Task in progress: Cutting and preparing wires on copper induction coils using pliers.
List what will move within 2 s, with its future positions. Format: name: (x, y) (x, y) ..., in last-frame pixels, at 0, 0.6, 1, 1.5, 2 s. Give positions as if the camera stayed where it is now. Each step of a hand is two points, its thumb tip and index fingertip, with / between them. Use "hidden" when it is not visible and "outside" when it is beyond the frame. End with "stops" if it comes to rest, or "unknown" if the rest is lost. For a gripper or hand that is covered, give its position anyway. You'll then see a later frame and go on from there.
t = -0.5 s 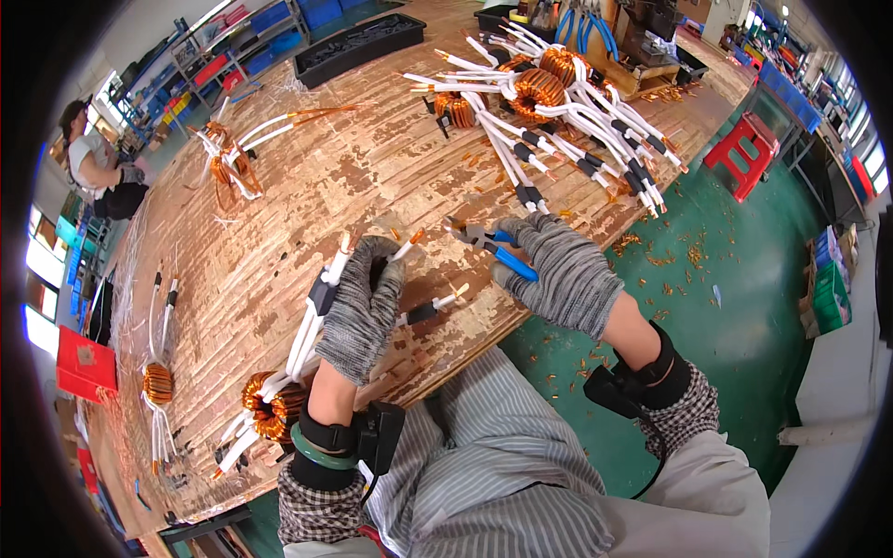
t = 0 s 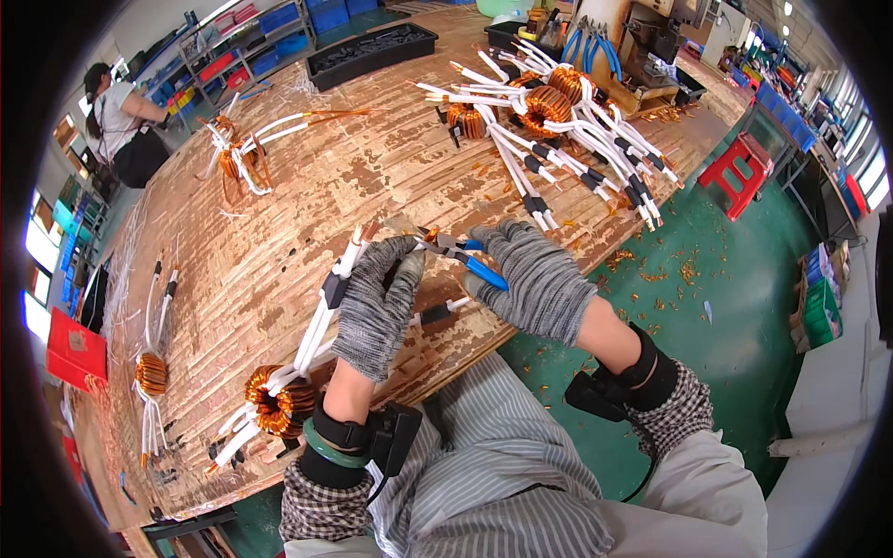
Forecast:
blue-handled cutting pliers: (465, 257) (453, 248) (456, 260) (509, 197) (534, 206)
copper coil with white-sleeved leads: (280, 399) (271, 396) (269, 389) (273, 390) (287, 380)
left hand: (415, 261)/(415, 245) (400, 264)/(408, 255) (400, 279)/(404, 270) (427, 264)/(425, 239) (448, 340)/(450, 287)
right hand: (473, 279)/(486, 232) (465, 278)/(464, 235) (466, 285)/(455, 253) (487, 237)/(483, 217) (514, 229)/(506, 217)

